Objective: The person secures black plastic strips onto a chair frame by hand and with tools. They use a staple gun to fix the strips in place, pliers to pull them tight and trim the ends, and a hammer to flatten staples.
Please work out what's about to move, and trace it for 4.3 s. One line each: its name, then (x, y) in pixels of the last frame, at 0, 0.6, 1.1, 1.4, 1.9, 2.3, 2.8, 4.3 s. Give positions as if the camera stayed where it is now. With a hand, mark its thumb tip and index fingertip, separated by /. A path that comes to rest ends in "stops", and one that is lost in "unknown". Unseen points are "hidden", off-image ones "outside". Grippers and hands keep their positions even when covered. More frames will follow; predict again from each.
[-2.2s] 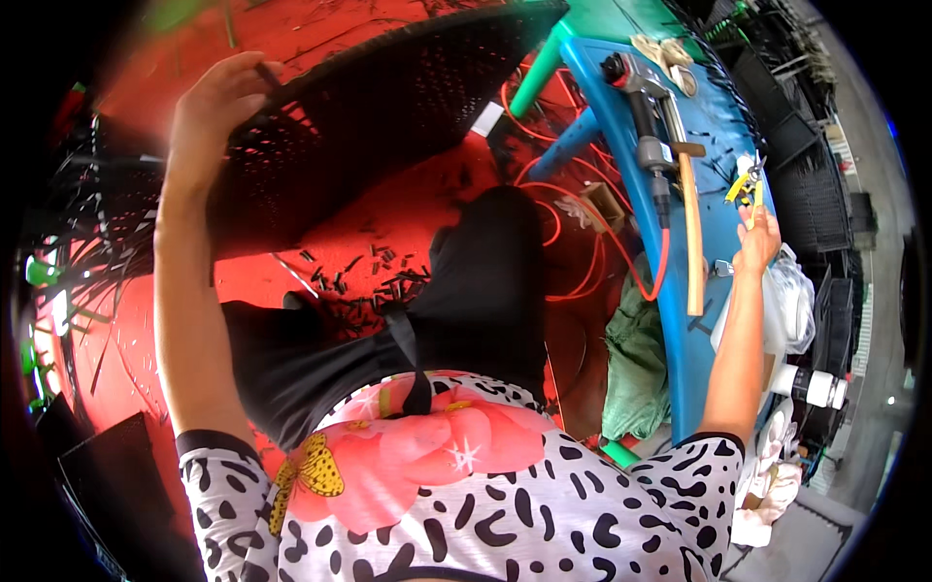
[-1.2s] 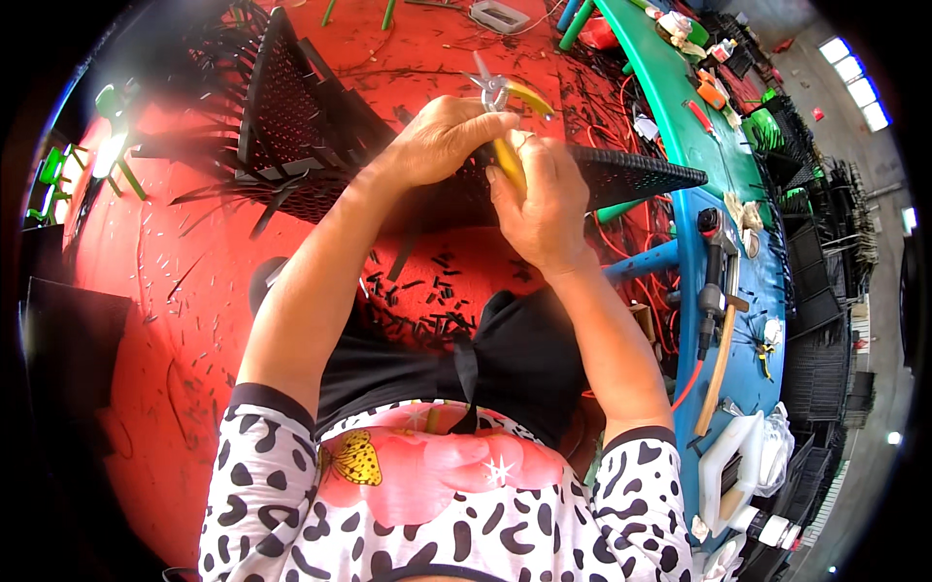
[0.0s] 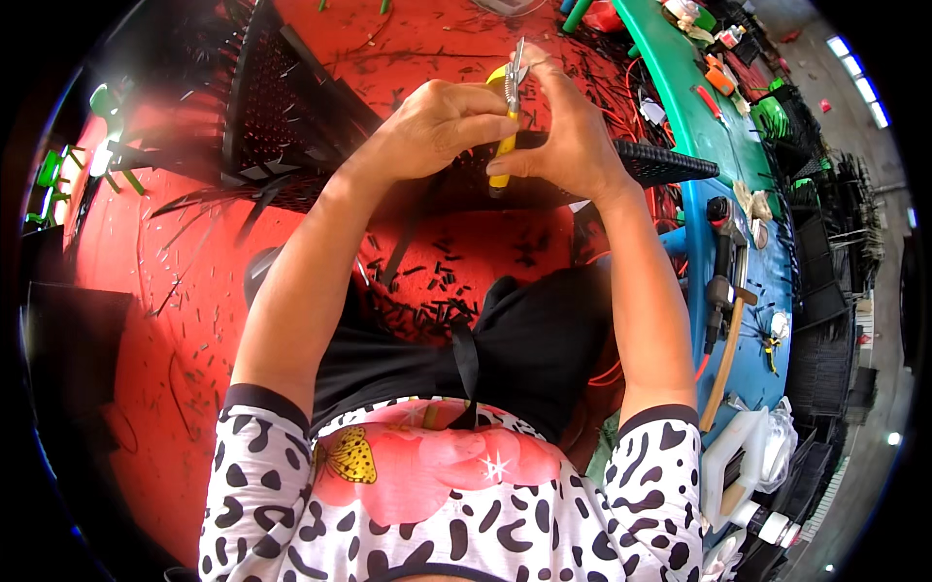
black woven chair frame: (342, 145) (452, 179) (444, 186) (444, 190) (438, 187) (495, 176) (473, 185) (353, 235)
yellow-handled cutting pliers: (510, 105) (597, 129) (554, 147) (552, 143) (584, 151) (731, 369) (723, 394) (723, 394)
left hand: (508, 131)/(508, 129) (484, 118)/(508, 81) (477, 123)/(501, 82) (477, 124)/(503, 84) (470, 125)/(497, 73) (442, 99)/(465, 57) (438, 105)/(456, 66) (474, 208)/(475, 201)
right hand: (480, 165)/(515, 46) (583, 156)/(604, 91) (576, 175)/(577, 120) (577, 168)/(577, 116) (600, 172)/(604, 127) (725, 340)/(737, 348) (734, 328)/(754, 329) (544, 177)/(543, 213)

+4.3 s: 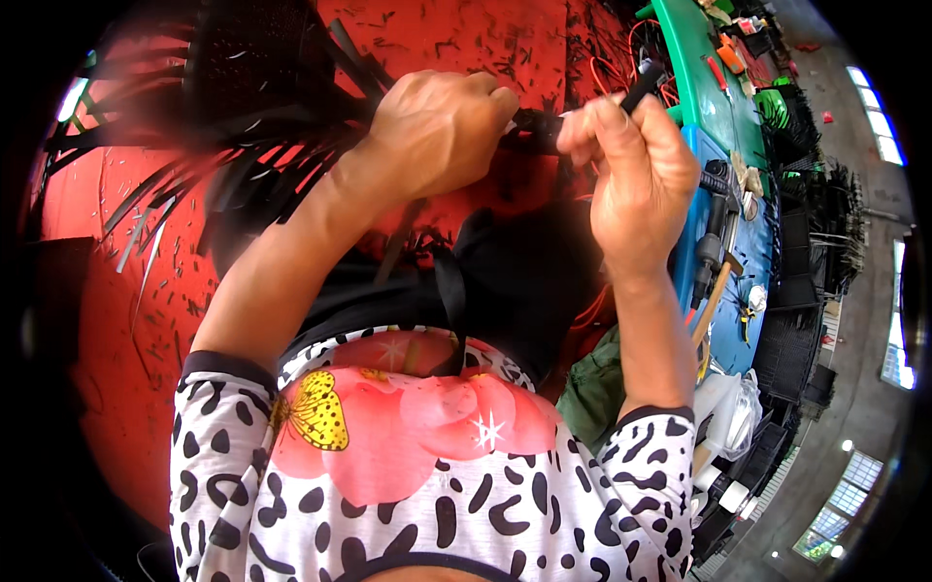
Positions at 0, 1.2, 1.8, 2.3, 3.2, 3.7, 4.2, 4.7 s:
black woven chair frame: (342, 138) (343, 102) (343, 89) (344, 84) (477, 126) (499, 136) (368, 132) (525, 141)
black plastic strip: (638, 90) (517, 71) (515, 58) (506, 77) (496, 119) (500, 147) (523, 182) (515, 110)
left hand: (489, 119)/(490, 112) (461, 104)/(518, 86) (457, 96)/(521, 75) (464, 102)/(516, 85) (476, 101)/(514, 85) (475, 135)/(513, 109) (514, 163)/(500, 141) (507, 138)/(506, 110)
right hand: (596, 91)/(586, 130) (524, 68)/(496, 49) (513, 59)/(493, 44) (504, 87)/(483, 88) (500, 168)/(512, 165) (558, 169)/(557, 181) (542, 127)/(553, 133) (503, 60)/(508, 73)

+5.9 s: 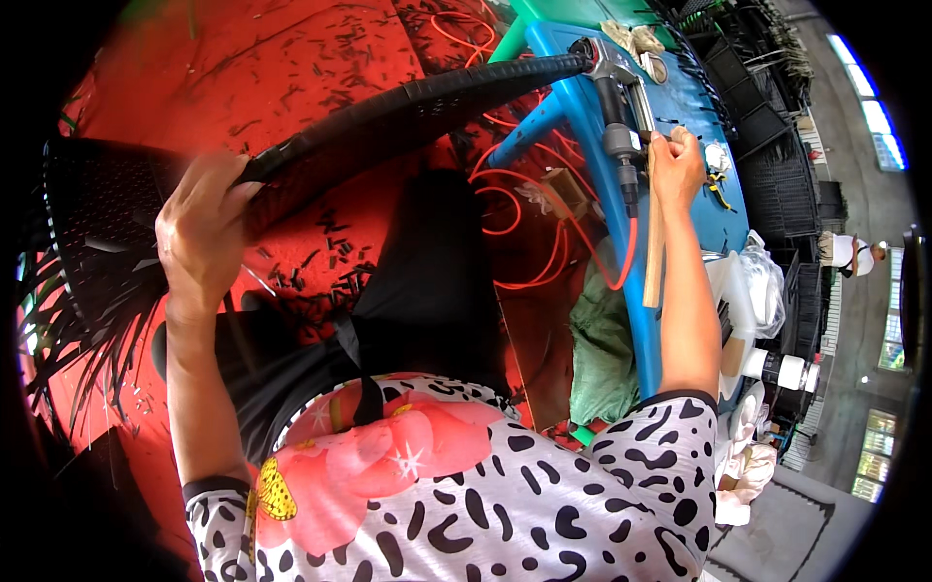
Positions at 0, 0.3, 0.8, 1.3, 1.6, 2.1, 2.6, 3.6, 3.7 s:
black woven chair frame: (299, 167) (304, 157) (304, 159) (271, 182) (285, 175) (292, 180) (193, 254) (215, 244) (215, 240)
wooden-handled hammer: (655, 218) (660, 215) (685, 227) (665, 255) (625, 304) hidden hidden hidden hidden
grey pneumatic staple gun: (615, 102) (615, 102) (615, 102) (607, 96) (637, 80) (129, 410) (171, 374) (233, 343) (232, 342)
black plastic strip: hidden hidden hidden (270, 246) (293, 226) (310, 220) (328, 214) (373, 214) (375, 211)
left hand: (245, 184)/(239, 159) (242, 182)/(240, 155) (242, 193)/(243, 167) (258, 204)/(245, 178) (265, 198)/(253, 169) (267, 193)/(266, 170) (276, 200)/(282, 179) (304, 193)/(312, 176) (304, 191)/(312, 172)
right hand: (650, 131)/(669, 127) (655, 147)/(679, 140) (680, 210)/(691, 208) (593, 92)/(620, 96) (627, 95)/(645, 110) (542, 280)/(539, 210) (414, 373)/(414, 352) (442, 349)/(445, 336) (442, 346)/(445, 333)

